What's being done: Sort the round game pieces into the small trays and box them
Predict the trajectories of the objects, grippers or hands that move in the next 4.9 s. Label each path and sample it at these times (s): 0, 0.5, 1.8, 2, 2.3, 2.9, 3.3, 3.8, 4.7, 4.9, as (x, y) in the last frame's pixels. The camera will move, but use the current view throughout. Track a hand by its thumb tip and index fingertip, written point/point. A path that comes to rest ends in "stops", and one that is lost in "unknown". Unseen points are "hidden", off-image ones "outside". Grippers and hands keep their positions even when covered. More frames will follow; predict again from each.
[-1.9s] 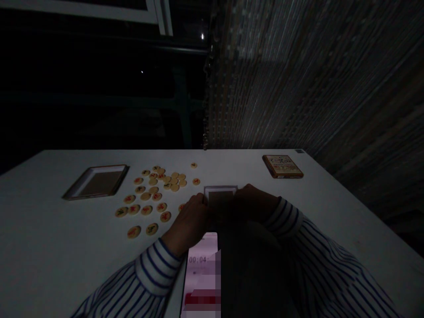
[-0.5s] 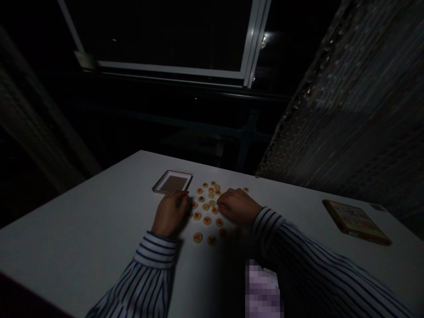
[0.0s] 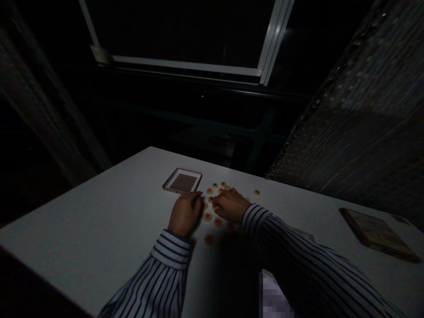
left hand: (200, 198)/(202, 193) (218, 205)/(216, 196) (218, 206)/(218, 200) (222, 204)/(222, 195) (227, 204)/(228, 197) (227, 202)/(222, 207) (225, 205)/(222, 208) (229, 206)/(226, 207) (253, 215)/(250, 209) (249, 217)/(241, 218)
right hand: (217, 209)/(216, 208) (217, 197)/(214, 199) (223, 201)/(221, 202) (226, 196)/(222, 199) (227, 198)/(225, 200) (254, 207)/(249, 209) (247, 215)/(245, 211) (244, 214)/(241, 210) (255, 208)/(251, 208) (263, 208)/(257, 207)

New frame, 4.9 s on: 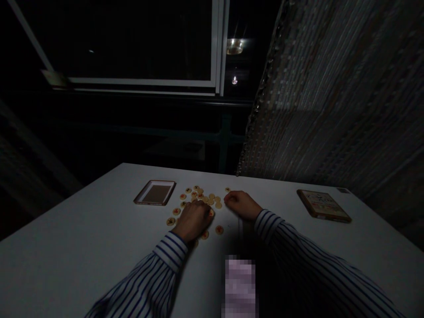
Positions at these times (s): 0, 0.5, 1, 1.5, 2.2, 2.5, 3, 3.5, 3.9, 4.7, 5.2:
round wooden game piece with black character: hidden (222, 205) (219, 205) (220, 203) (234, 212) (245, 215) (246, 220) (247, 219) (245, 220) hidden hidden
left hand: (213, 213)/(209, 216) (213, 214)/(208, 218) (211, 214)/(209, 213) (220, 208)/(221, 199) (235, 211)/(234, 208) (245, 217)/(243, 210) (244, 220)/(244, 216) (245, 222)/(243, 215) (243, 220)/(242, 216) (237, 231)/(240, 228) (238, 234)/(243, 231)
right hand: (227, 202)/(224, 203) (222, 207)/(222, 205) (219, 206)/(219, 205) (223, 201)/(222, 203) (237, 210)/(233, 209) (249, 214)/(246, 211) (250, 220)/(249, 217) (250, 217)/(247, 213) (249, 223)/(243, 215) (250, 239)/(252, 237) (248, 245)/(251, 243)

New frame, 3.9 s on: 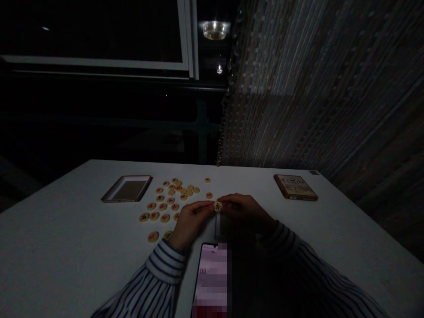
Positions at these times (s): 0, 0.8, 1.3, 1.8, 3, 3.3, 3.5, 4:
left hand: (215, 207)/(216, 203) (212, 219)/(217, 215) (213, 221)/(219, 218) (214, 223)/(220, 220) (177, 199)/(177, 193) (173, 191)/(175, 186) (173, 189)/(177, 185) (190, 187)/(191, 179)
right hand: (222, 210)/(217, 202) (224, 225)/(228, 223) (223, 230)/(227, 228) (222, 229)/(226, 228) (215, 196)/(214, 197) (198, 191)/(198, 187) (196, 191)/(195, 188) (195, 181)/(194, 183)

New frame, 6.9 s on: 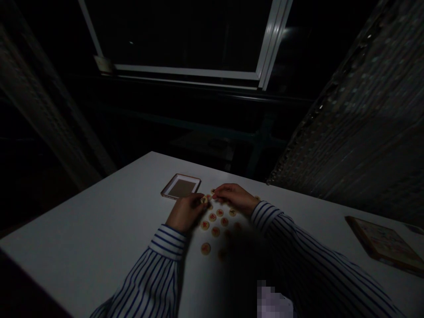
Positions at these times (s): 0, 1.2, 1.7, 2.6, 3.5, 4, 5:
round wooden game piece with red character: hidden (225, 195) (231, 187) hidden hidden hidden hidden
left hand: (206, 203)/(207, 198) (215, 185)/(218, 180) (227, 190)/(229, 184) (234, 196)/(232, 197) (236, 193)/(238, 188) (243, 193)/(244, 193) (226, 190)/(227, 188)
right hand: (216, 193)/(214, 194) (228, 197)/(226, 194) (234, 185)/(231, 189) (246, 200)/(240, 198) (242, 199)/(238, 198) (247, 195)/(243, 192) (240, 212)/(238, 205)

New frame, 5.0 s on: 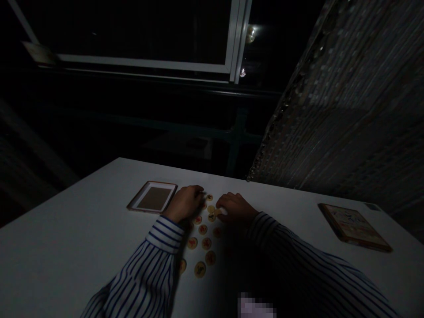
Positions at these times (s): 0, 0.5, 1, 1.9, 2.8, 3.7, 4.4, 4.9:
round wooden game piece with red character: (218, 212) (219, 201) (221, 202) hidden hidden hidden hidden hidden
round wooden game piece with black character: hidden hidden hidden hidden hidden (207, 209) (226, 230) (233, 235)
left hand: (202, 194)/(204, 191) (210, 198)/(214, 192) (224, 203)/(224, 201) unknown
right hand: (218, 216)/(217, 208) (220, 201)/(220, 201) (224, 199)/(223, 200) (229, 202)/(227, 202) (210, 208)/(212, 207) (209, 205)/(206, 209) (238, 202)/(235, 204) (260, 210)/(256, 212)

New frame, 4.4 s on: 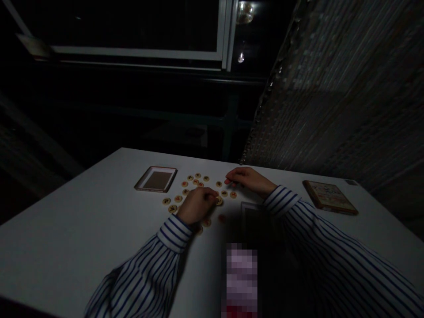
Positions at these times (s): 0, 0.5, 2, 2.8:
round wooden game piece with black character: (219, 201) (226, 206) (212, 205) (212, 205)
left hand: (218, 199)/(219, 198) (225, 206)/(226, 207) (157, 205)/(157, 204) (164, 210)/(166, 209)
right hand: (227, 177)/(226, 179) (246, 182)/(243, 185) (234, 205)/(229, 203) (233, 215)/(226, 210)

